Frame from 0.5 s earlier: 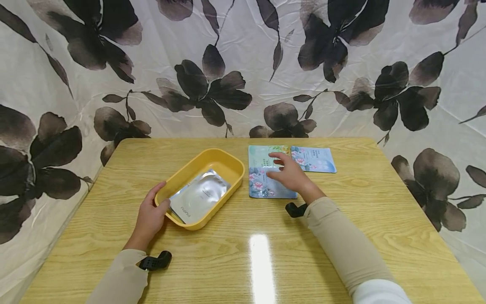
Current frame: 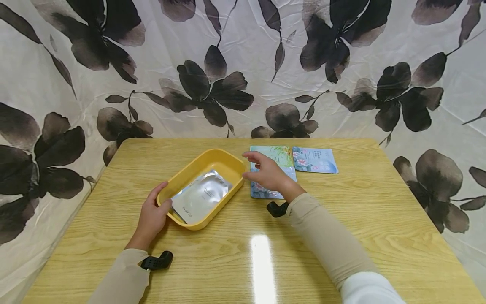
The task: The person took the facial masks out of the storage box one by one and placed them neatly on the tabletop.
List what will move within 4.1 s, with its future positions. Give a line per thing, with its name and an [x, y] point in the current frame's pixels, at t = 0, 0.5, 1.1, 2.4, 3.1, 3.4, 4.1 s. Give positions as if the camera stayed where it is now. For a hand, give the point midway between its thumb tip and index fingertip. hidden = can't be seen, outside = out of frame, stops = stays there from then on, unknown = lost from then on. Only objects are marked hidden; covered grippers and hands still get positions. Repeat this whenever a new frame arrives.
right hand: [236, 164] [212, 169] [206, 176] [206, 178] [198, 183] [195, 186] [195, 192]

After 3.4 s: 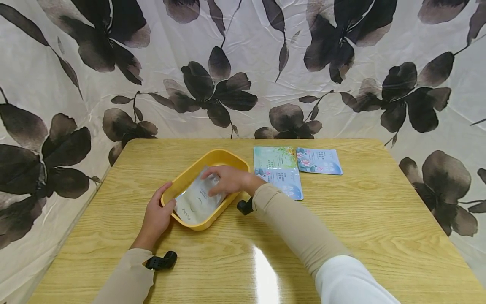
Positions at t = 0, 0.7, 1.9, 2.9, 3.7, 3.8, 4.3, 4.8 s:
pale green and silver mask packet: [200, 195] [198, 196] [231, 178] [271, 173] [309, 175] [312, 175] [324, 179] [324, 183]
right hand: [199, 186] [198, 192] [236, 172] [275, 171] [313, 174] [316, 175] [326, 179] [326, 181]

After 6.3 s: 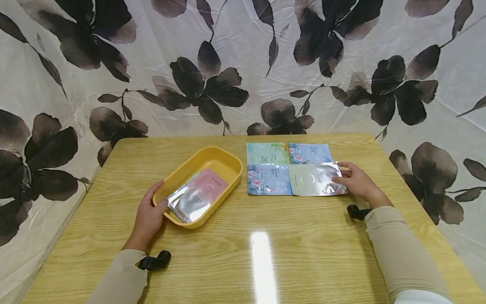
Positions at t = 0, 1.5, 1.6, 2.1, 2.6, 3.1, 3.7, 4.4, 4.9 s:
right hand: [326, 170] [266, 157] [260, 157] [235, 159] [216, 167] [206, 173] [205, 180] [204, 183] [202, 180]

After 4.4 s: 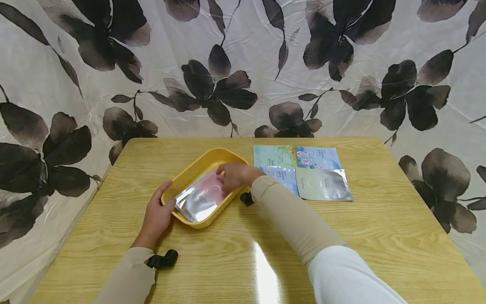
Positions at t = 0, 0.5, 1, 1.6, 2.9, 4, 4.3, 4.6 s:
pink and silver mask packet: [204, 195] [204, 193] [205, 191] [209, 185] [250, 177] [282, 198] [280, 205] [280, 209]
right hand: [212, 183] [209, 181] [205, 181] [199, 180] [253, 167] [286, 191] [283, 198] [283, 202]

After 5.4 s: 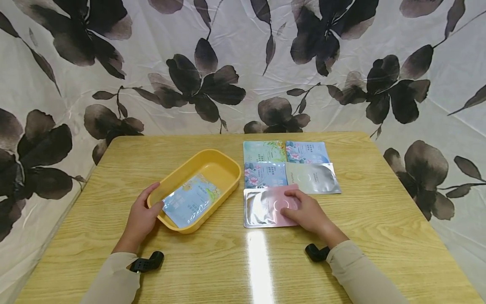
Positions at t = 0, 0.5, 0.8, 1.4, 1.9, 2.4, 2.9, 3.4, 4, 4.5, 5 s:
pink and silver mask packet: [273, 206] [272, 206] [272, 207] [271, 207] [256, 213] stops
right hand: [276, 200] [277, 197] [281, 193] [284, 189] [247, 173] [206, 175] [196, 178] [194, 178] [192, 179] [191, 176] [190, 174]

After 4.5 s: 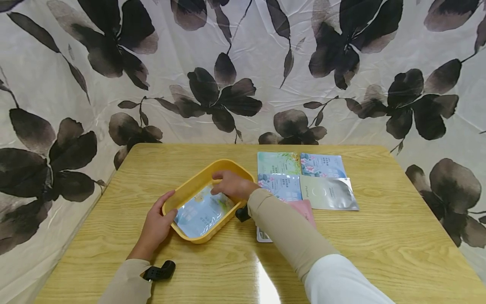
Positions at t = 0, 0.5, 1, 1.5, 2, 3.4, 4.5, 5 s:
light blue mask packet with yellow flowers: [204, 211] [203, 209] [202, 209] [200, 207] [203, 203] [278, 182] [342, 210] [343, 216]
right hand: [205, 184] [205, 182] [198, 190] [190, 200] [199, 195] [278, 175] [341, 204] [343, 209]

